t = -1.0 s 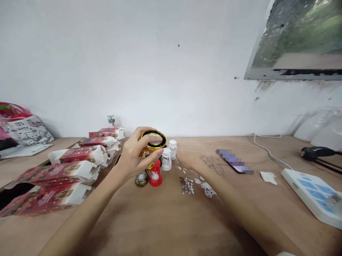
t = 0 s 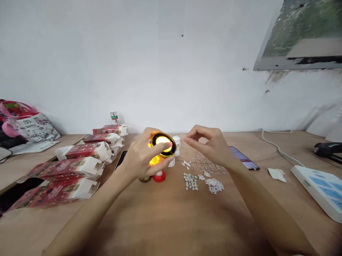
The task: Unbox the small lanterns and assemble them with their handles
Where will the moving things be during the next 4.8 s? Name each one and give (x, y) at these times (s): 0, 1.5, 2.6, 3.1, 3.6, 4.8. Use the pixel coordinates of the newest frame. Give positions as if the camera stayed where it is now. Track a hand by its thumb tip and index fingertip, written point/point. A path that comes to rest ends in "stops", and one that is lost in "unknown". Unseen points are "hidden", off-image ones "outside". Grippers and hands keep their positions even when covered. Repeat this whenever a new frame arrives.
gold lantern: (160, 149) (165, 151) (163, 151) (149, 144) (155, 129) (143, 125)
left hand: (172, 156)/(170, 148) (175, 161)/(170, 134) (168, 155)/(169, 140) (158, 142)/(156, 128) (153, 136)/(143, 125) (143, 130)/(137, 116)
right hand: (184, 139)/(188, 144) (173, 154)/(173, 155) (180, 162)/(183, 161) unknown

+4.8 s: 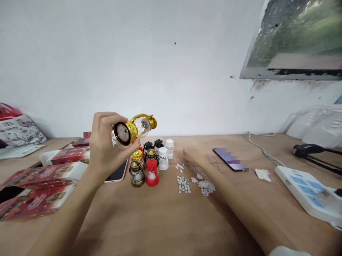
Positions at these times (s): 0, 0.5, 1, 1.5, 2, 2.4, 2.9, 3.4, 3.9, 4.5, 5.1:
gold lantern: (136, 129) (136, 130) (134, 129) (133, 129) (131, 127) (143, 131) (155, 138) (156, 138) (159, 143) (159, 143) (161, 140)
thin wire handle: hidden hidden hidden hidden hidden (187, 139) (182, 132) (182, 132) (179, 140) (179, 140) (179, 133)
left hand: (135, 134)/(129, 120) (137, 135)/(136, 122) (135, 136)/(132, 122) (135, 137)/(133, 121) (133, 135)/(131, 120) (140, 137)/(131, 124) (149, 140)/(139, 132) (148, 142)/(140, 132) (151, 145)/(143, 133) (151, 148)/(141, 134) (157, 148)/(145, 138)
right hand: (183, 158)/(185, 155) (182, 159)/(184, 156) (185, 154)/(183, 155) (188, 155)/(185, 155) (188, 148)/(187, 149) (188, 130)/(190, 134) (183, 130)/(184, 132) (183, 130)/(183, 133) (180, 133)/(181, 138) (179, 133)/(179, 137) (181, 126)/(182, 130)

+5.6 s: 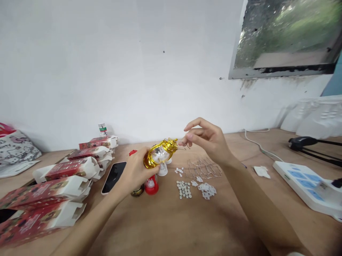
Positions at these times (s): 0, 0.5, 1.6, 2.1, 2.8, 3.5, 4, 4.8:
gold lantern: (160, 154) (157, 149) (162, 180) stops
red cardboard lantern box: (51, 191) (51, 191) (51, 191) (44, 199) hidden (145, 147) (149, 151) (149, 153)
thin wire handle: (181, 144) (170, 140) hidden hidden hidden hidden hidden hidden
left hand: (158, 166)/(156, 155) (161, 162)/(152, 154) (61, 177)/(63, 164) (68, 184)/(68, 180) (94, 147)/(90, 140) (148, 152)/(162, 144) (145, 154)/(156, 144) (149, 157)/(153, 149)
right hand: (184, 136)/(186, 133) (167, 155)/(166, 128) unknown

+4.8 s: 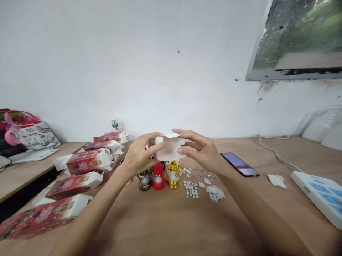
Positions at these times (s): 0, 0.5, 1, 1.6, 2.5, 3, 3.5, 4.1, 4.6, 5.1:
red cardboard lantern box: (165, 147) (167, 149) (161, 145) (158, 152) (158, 154) (158, 155) (156, 156) (156, 156) (156, 140) (143, 143)
left hand: (160, 152)/(166, 145) (160, 152)/(166, 153) (161, 154)/(179, 156) (172, 167)/(164, 145) (175, 171)/(170, 160) (170, 160)/(166, 148) (173, 163)/(169, 158) (178, 173)/(165, 176) (160, 147)/(148, 119) (152, 143)/(130, 121)
right hand: (179, 150)/(175, 138) (172, 152)/(175, 146) (182, 145)/(177, 149) (172, 156)/(165, 150) (176, 155)/(170, 149) (179, 150)/(176, 147) (173, 160)/(171, 152) (164, 170)/(164, 143) (162, 165)/(155, 156) (172, 173)/(164, 160)

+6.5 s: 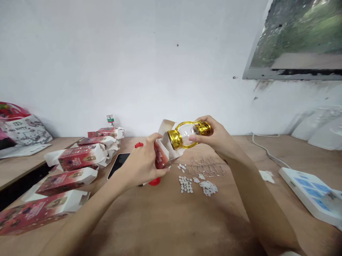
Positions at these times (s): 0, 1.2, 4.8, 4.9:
gold lantern: (189, 134) (176, 150) hidden hidden
red cardboard lantern box: (166, 149) (173, 167) (141, 136) (141, 136)
left hand: (166, 167)/(162, 139) (182, 170)/(165, 144) (114, 171)/(122, 158) (128, 174)/(136, 163)
right hand: (187, 138)/(195, 126) (181, 148)/(181, 129) (185, 132)/(181, 129) (176, 154)/(170, 152)

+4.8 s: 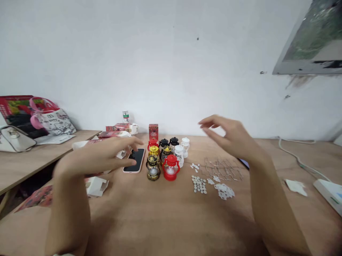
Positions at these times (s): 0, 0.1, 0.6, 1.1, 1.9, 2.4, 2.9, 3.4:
bronze lantern: (153, 168) (153, 168) (154, 169) (150, 171) (173, 188) (177, 184) (181, 190) (180, 189)
left hand: (132, 162)/(138, 151) (143, 167)/(150, 157) (151, 167)/(156, 160) (146, 170)/(150, 164) (179, 208)/(180, 190) (188, 198)/(180, 180) (184, 197)/(182, 184) (180, 193)/(183, 183)
right hand: (203, 129)/(198, 126) (190, 151)/(184, 149) (185, 194)/(179, 191) (190, 192)/(188, 191) (193, 194)/(192, 196) (193, 202)/(192, 201) (190, 199)/(191, 200) (191, 203)/(193, 206)

